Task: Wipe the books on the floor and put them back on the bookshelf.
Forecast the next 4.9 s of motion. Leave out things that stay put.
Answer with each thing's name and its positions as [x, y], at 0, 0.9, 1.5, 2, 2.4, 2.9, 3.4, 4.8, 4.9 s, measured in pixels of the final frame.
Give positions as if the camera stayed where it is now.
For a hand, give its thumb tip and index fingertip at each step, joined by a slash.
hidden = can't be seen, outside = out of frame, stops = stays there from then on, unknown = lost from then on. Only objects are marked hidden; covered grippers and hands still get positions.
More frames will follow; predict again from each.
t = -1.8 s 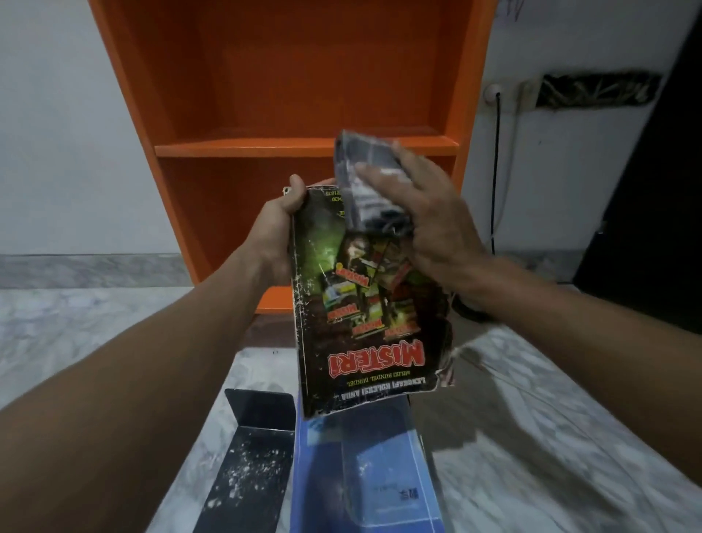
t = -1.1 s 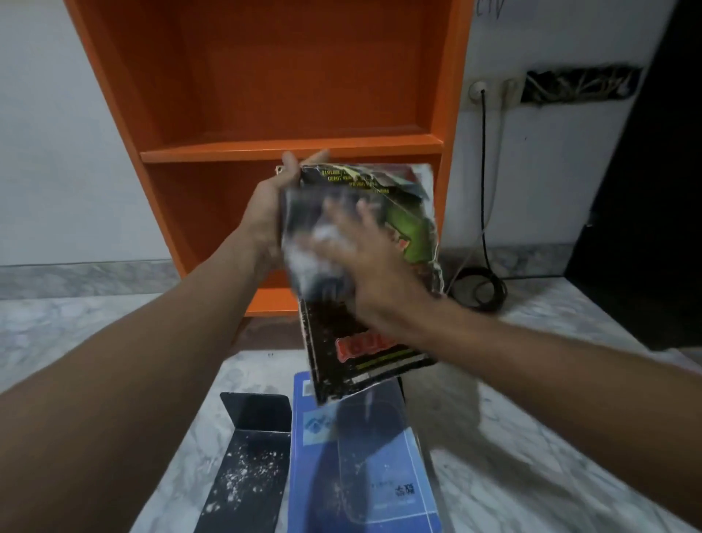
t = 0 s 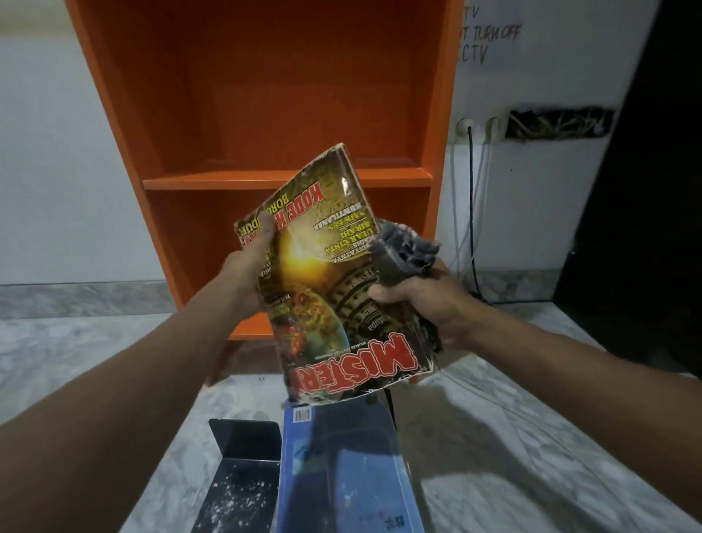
Misteri magazine: [335, 280] [343, 285] [345, 277] [337, 283] [331, 274] [336, 257] [346, 274] [331, 226] [324, 233]
gray plaid cloth: [406, 258] [387, 224] [380, 196] [346, 181] [332, 421] [302, 385] [319, 230] [338, 499] [338, 499]
left hand: [276, 208]/[289, 247] [303, 226]/[305, 224] [301, 211]/[310, 216] [286, 201]/[310, 224] [268, 192]/[301, 214] [267, 180]/[306, 200] [279, 181]/[325, 202] [254, 267]/[250, 262] [261, 283]/[234, 272]
right hand: [370, 293]/[371, 269] [405, 255]/[378, 212] [380, 220]/[356, 167] [350, 189]/[331, 158] [340, 406]/[306, 382] [321, 399]/[275, 385] [332, 259]/[304, 203] [395, 215]/[394, 203] [378, 197]/[372, 182]

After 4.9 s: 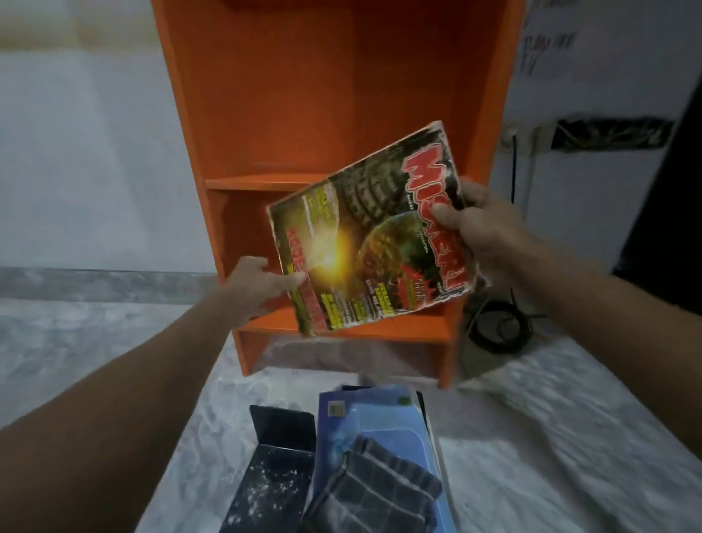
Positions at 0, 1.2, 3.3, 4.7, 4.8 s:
Misteri magazine: [373, 236] [241, 90] [234, 75] [231, 152] [231, 152]
left hand: [310, 280]/[284, 269] [223, 169]/[221, 164] [216, 115]/[192, 123] [304, 306]/[297, 312] [333, 330]/[325, 331]
right hand: [429, 204]/[424, 189] [311, 124]/[321, 122] [228, 142]/[239, 123] [342, 291]/[338, 300] [372, 330]/[373, 337]

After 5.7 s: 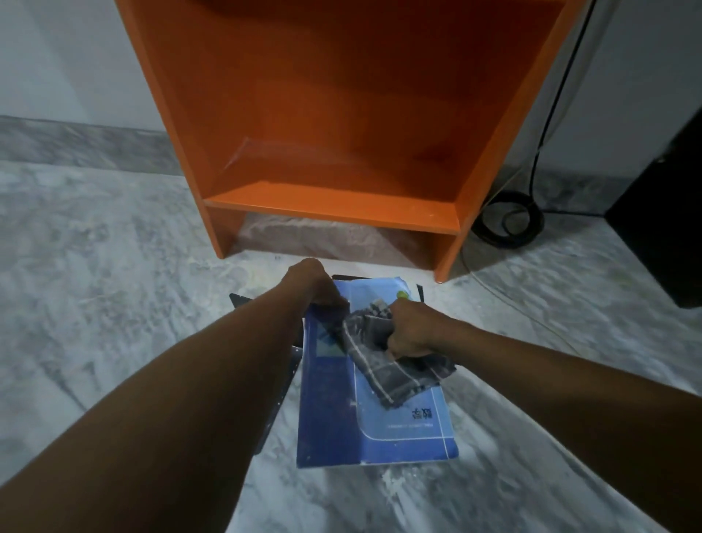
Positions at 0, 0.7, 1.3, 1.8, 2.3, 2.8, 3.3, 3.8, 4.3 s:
gray plaid cloth: [389, 354] [442, 325] [422, 253] [410, 112] [407, 38] [380, 145] [384, 256] [443, 352] [438, 445]
blue math textbook: [371, 371] [399, 330] [385, 225] [414, 219] [406, 217] [372, 209] [353, 209] [356, 202] [357, 171]
left hand: [345, 306]/[321, 297] [366, 218]/[367, 235] [330, 86]/[342, 119] [339, 60]/[372, 106] [338, 64]/[374, 103] [307, 39]/[331, 95] [281, 47]/[309, 94] [278, 35]/[313, 78] [274, 7]/[307, 44]
right hand: [388, 347]/[396, 329] [435, 311]/[426, 294] [410, 260]/[378, 214] [401, 169]/[392, 72] [421, 112]/[405, 4] [401, 178]/[372, 94] [382, 265]/[349, 217] [422, 343]/[390, 309] [406, 403]/[367, 399]

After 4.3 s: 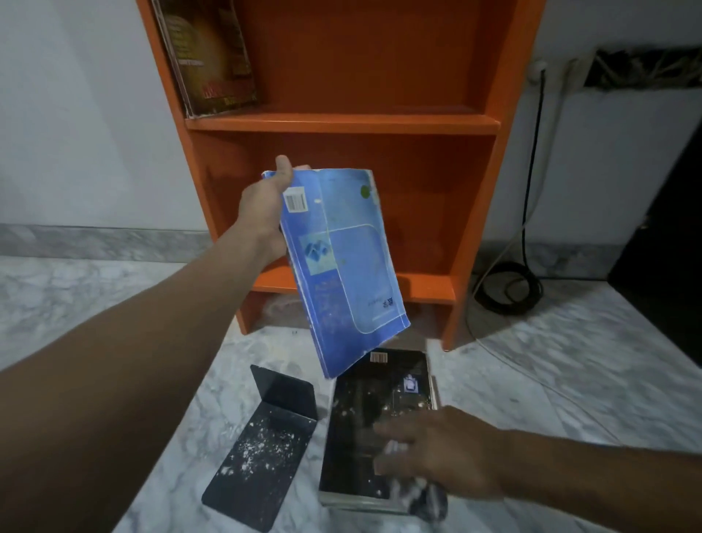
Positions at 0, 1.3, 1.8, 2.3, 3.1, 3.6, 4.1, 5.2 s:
gray plaid cloth: [415, 484] [457, 140] [420, 137] [398, 159] [343, 390] [347, 275] [369, 435] [396, 447]
blue math textbook: [340, 264] [369, 255] [354, 261] [353, 261] [358, 234] [368, 242] [350, 238] [401, 198]
left hand: [288, 159]/[312, 176] [330, 190]/[338, 194] [309, 187]/[320, 192] [313, 188]/[334, 198] [294, 152]/[335, 171] [309, 150]/[355, 174] [286, 180]/[308, 194] [337, 275]/[340, 254]
right hand: [402, 461]/[367, 457] [448, 184]/[438, 145] [430, 191]/[431, 104] [416, 204]/[411, 122] [370, 399]/[320, 377] [376, 314]/[325, 258] [371, 436]/[365, 389] [393, 136]/[397, 120]

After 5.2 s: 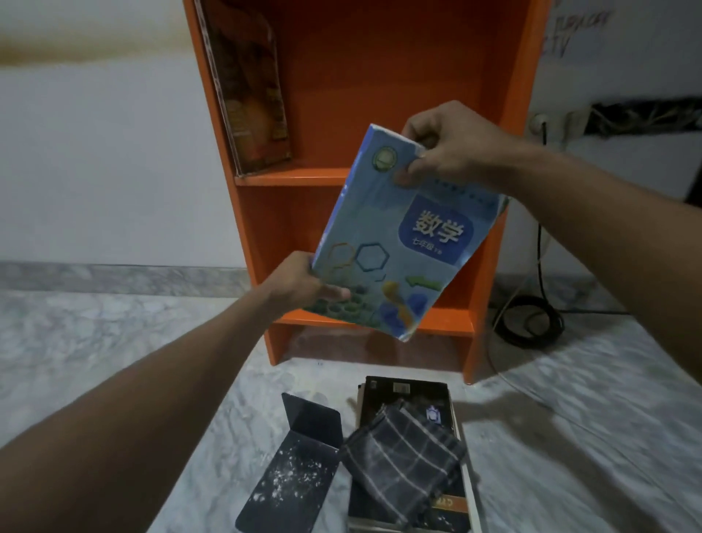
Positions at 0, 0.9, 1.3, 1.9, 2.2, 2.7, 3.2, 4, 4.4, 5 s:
gray plaid cloth: [403, 459] [403, 459] [403, 459] [403, 459] [403, 459] [403, 459] [403, 459] [403, 459] [392, 455] [425, 425]
blue math textbook: [404, 231] [252, 94] [225, 36] [260, 60] [258, 63] [253, 63] [249, 59] [232, 86] stops
black Cyber Law book: [408, 453] [408, 453] [408, 453] [408, 453] [408, 453] [408, 453] [408, 453] [408, 453] [408, 453] [383, 430]
left hand: [348, 298]/[350, 279] [257, 146]/[248, 147] [233, 96]/[220, 100] [231, 124]/[214, 115] [229, 131]/[211, 126] [227, 131]/[217, 127] [229, 134]/[215, 138] [311, 279]/[305, 280] [359, 356]/[358, 354] [369, 390]/[362, 369]
right hand: [395, 181]/[398, 168] [314, 157]/[318, 146] [288, 95]/[306, 93] [296, 113]/[293, 116] [279, 111]/[278, 120] [259, 119]/[263, 114] [256, 131]/[258, 115] [346, 288]/[350, 282] [377, 423]/[407, 405] [404, 418]/[419, 400]

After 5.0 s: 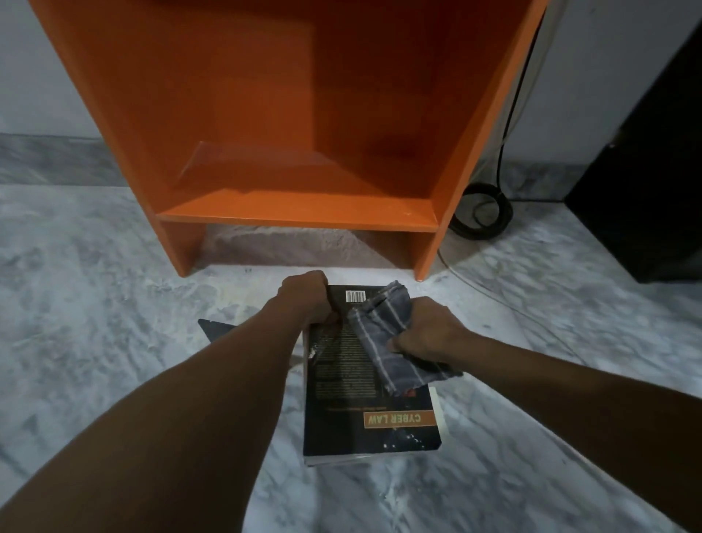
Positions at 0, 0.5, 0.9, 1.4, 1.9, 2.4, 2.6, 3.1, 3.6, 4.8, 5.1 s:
gray plaid cloth: [393, 339] [393, 342] [403, 345] [449, 87] [411, 389] [367, 228] [378, 339] [354, 374] [334, 332] [411, 386] [409, 162]
black Cyber Law book: [367, 371] [370, 375] [372, 364] [368, 267] [319, 208] [346, 208] [333, 196] [344, 189] [352, 157] [327, 163] [341, 174]
left hand: [337, 315]/[325, 290] [350, 304]/[325, 292] [375, 284]/[374, 288] [358, 165]/[357, 174] [299, 21]/[280, 83] [308, 39]/[330, 86] [280, 25]/[302, 75] outside/[326, 69] outside/[326, 20] outside/[291, 16] outside/[299, 39]
right hand: [383, 345]/[397, 321] [390, 344]/[408, 319] [393, 344]/[407, 323] [454, 132]/[455, 82] [399, 359]/[370, 347] [340, 282]/[325, 196] [390, 330]/[354, 314] [386, 347]/[329, 341] [344, 345]/[303, 336] [399, 369]/[371, 361] [429, 210]/[413, 89]

